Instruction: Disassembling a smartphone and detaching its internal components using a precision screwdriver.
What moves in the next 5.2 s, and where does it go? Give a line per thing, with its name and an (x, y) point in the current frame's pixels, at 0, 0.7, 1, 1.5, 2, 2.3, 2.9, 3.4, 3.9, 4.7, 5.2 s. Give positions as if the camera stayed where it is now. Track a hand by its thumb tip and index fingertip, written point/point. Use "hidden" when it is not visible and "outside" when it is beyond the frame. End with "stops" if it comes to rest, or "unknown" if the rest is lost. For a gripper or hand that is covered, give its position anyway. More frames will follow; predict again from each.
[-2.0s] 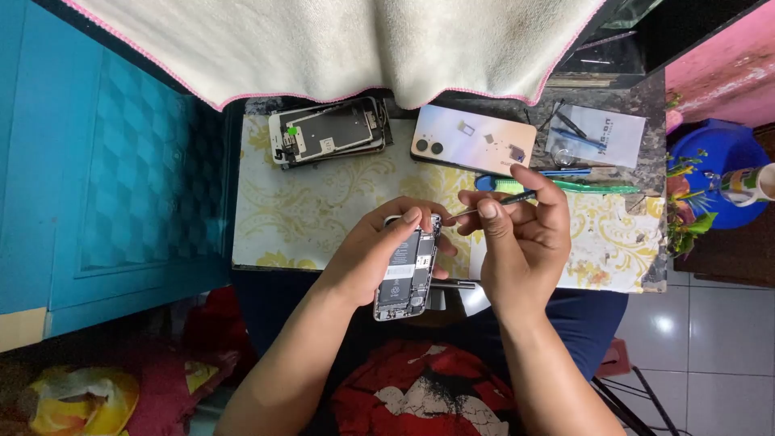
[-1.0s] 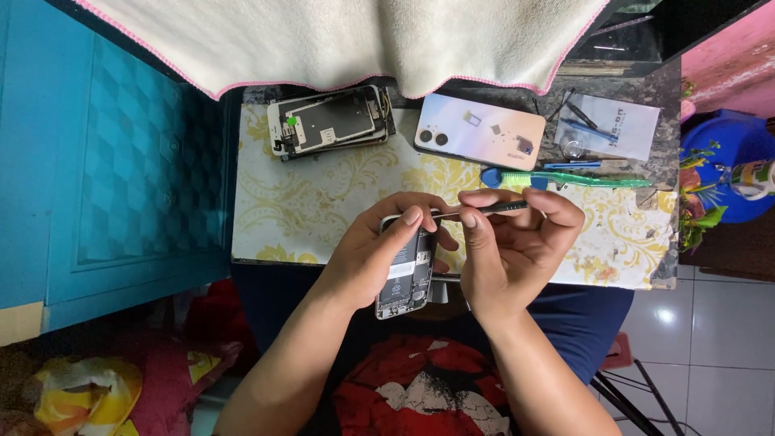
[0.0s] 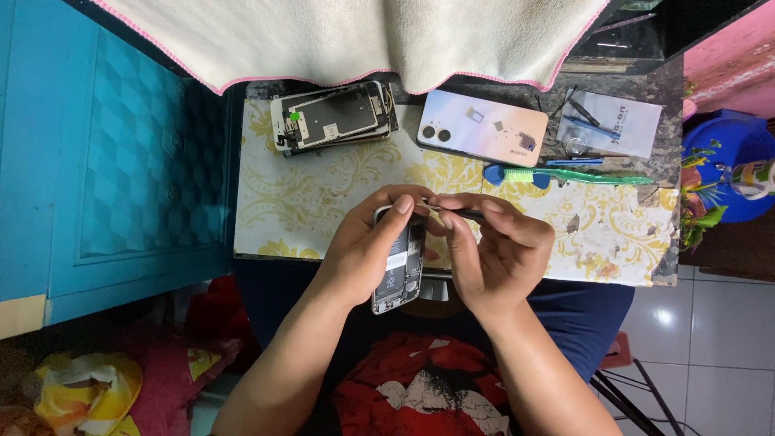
black precision screwdriver: (460, 212) (463, 203) (448, 207) (438, 210) (438, 211) (438, 211) (433, 217) (408, 218) stops
left hand: (414, 201)/(432, 209) (377, 181)/(436, 198) (377, 203)/(427, 180) (381, 204)/(425, 170) (383, 201)/(422, 166) (381, 201)/(420, 167) (378, 201)/(419, 173) stops
right hand: (447, 217)/(491, 207) (457, 208)/(497, 196) (443, 213)/(479, 196) (424, 217)/(459, 199) (424, 217)/(457, 198) (423, 217)/(455, 200) (405, 215)/(428, 205) (418, 211)/(439, 233) (416, 216)/(426, 223) (416, 217)/(426, 217) (413, 217)/(421, 217)

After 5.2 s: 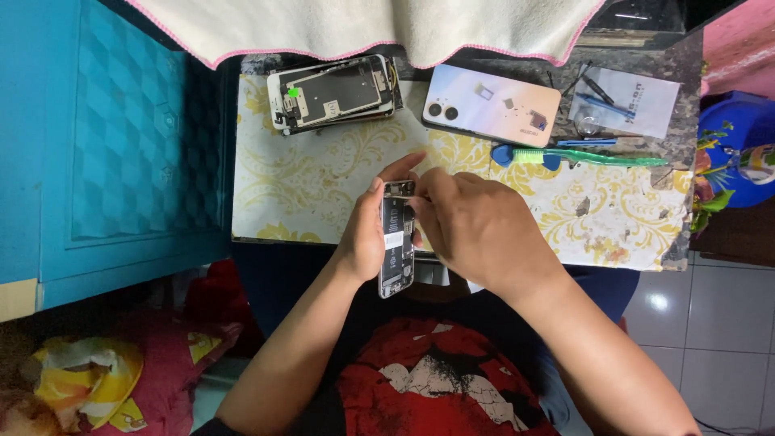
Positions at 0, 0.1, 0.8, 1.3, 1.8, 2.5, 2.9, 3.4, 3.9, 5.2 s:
opened smartphone with exposed battery: (396, 239) (397, 239) (398, 235) (397, 234) (397, 233) (395, 232) (399, 229) (398, 228) (395, 225) (406, 217)
black precision screwdriver: (412, 199) (424, 197) (430, 190) (431, 190) (433, 189) (434, 188) (457, 170) (454, 171) (475, 171) (443, 274)
left hand: (380, 181)/(420, 154) (380, 180)/(419, 155) (378, 174)/(419, 150) (375, 170)/(418, 149) (374, 170)/(419, 150) (374, 169)/(418, 149) (406, 170)/(423, 153) (409, 164)/(425, 173) (409, 165)/(417, 176) (392, 144)/(403, 151)
right hand: (419, 197)/(428, 196) (422, 202)/(432, 200) (425, 195)/(429, 189) (423, 192)/(427, 188) (422, 189)/(429, 188) (424, 191)/(431, 188) (458, 168)/(467, 170) (449, 167)/(462, 171) (464, 174)/(472, 169) (435, 281)/(460, 265)

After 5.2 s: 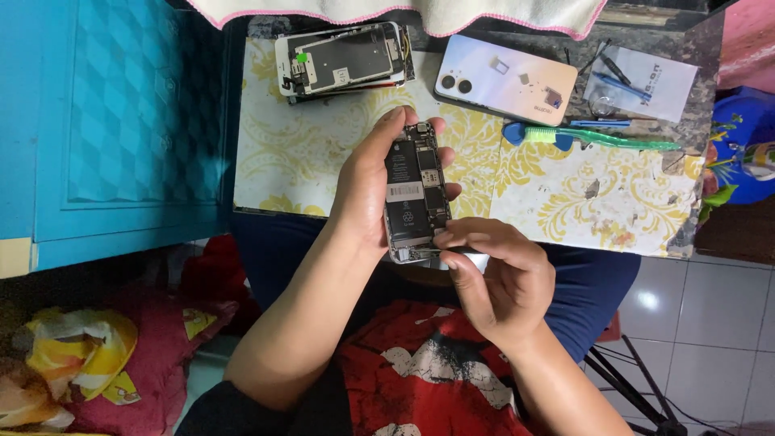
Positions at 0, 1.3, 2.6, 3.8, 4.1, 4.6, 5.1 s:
opened smartphone with exposed battery: (415, 191) (415, 193) (436, 223) (435, 76) (442, 76) (441, 80) (442, 82)
black precision screwdriver: (453, 248) (448, 247) (540, 203) (563, 145) stops
left hand: (405, 114)/(415, 123) (404, 112)/(414, 124) (434, 162)/(444, 180) (440, 84)/(453, 73) (453, 80)/(458, 73) (442, 90)/(461, 66) (443, 92)/(460, 74)
right hand: (444, 256)/(472, 239) (435, 251)/(448, 227) (530, 209)/(595, 191) (543, 151)/(592, 129) stops

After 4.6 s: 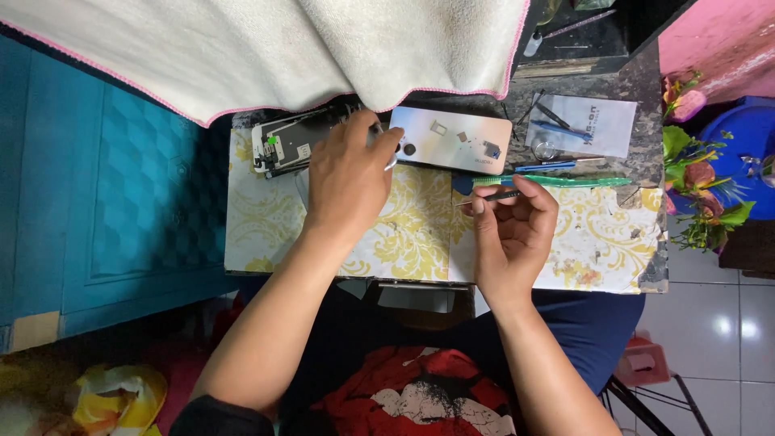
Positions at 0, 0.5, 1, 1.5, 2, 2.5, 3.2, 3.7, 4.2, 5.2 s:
opened smartphone with exposed battery: (383, 148) (385, 149) (377, 152) (372, 259) (362, 277) (358, 272) (370, 253) (378, 241) (382, 247) (381, 272)
black precision screwdriver: (498, 196) (498, 196) (503, 197) (493, 214) (463, 237) (453, 249) (453, 239) (453, 213) (459, 206) (413, 217)
left hand: (386, 156)/(397, 135) (388, 157)/(400, 141) (396, 150)/(397, 149) (407, 227)/(410, 226) (381, 231)/(398, 241) (381, 241)/(400, 246) (399, 233)/(408, 232) (402, 214)/(409, 209) (410, 213)/(418, 201) (342, 204)/(419, 192)
right hand: (480, 202)/(516, 180) (482, 203)/(518, 181) (488, 202)/(526, 181) (477, 224)/(532, 193) (446, 240)/(507, 220) (439, 251)/(496, 242) (440, 243)/(482, 230) (441, 219)/(480, 200) (449, 209)/(489, 193) (405, 223)/(435, 203)

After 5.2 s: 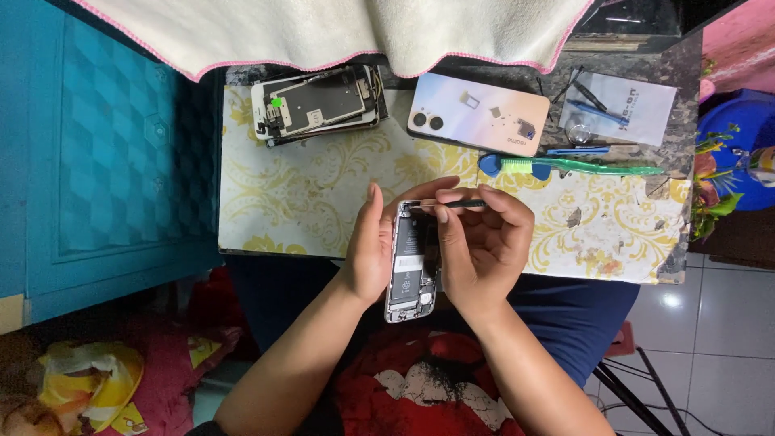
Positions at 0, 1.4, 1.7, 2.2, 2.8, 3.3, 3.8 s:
black precision screwdriver: (453, 203) (446, 215) (443, 217) (425, 225) (446, 236) (449, 238) (446, 243)
left hand: (372, 185)/(455, 174) (376, 187)/(454, 177) (378, 191)/(453, 178) (374, 197)/(445, 178) (363, 204)/(459, 190) (365, 203)/(462, 190) (361, 207)/(456, 194)
right hand: (442, 209)/(482, 189) (435, 218)/(467, 197) (434, 222)/(467, 201) (430, 228)/(441, 218) (450, 241)/(452, 231) (456, 242)/(456, 234) (449, 245)/(451, 240)

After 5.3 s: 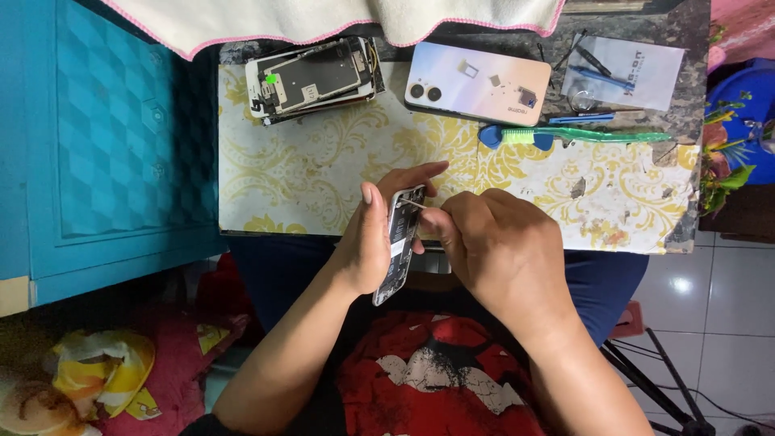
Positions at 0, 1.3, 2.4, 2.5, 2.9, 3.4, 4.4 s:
opened smartphone with exposed battery: (398, 245) (370, 239) (370, 240) (372, 239) (368, 193) (375, 182) (382, 184)
black precision screwdriver: (419, 206) (379, 191) (379, 192) (385, 192) (523, 151) (436, 99) (473, 91)
left hand: (363, 189)/(442, 167) (334, 172)/(419, 166) (340, 170)/(414, 165) (344, 168)/(414, 164) (373, 128)/(377, 89) (368, 132)/(385, 100) (379, 117)/(403, 111)
right hand: (431, 214)/(454, 222) (378, 203)/(398, 186) (390, 197)/(410, 203) (394, 191)/(411, 196) (493, 152)/(504, 146) (453, 99)/(432, 83) (460, 104)/(447, 93)

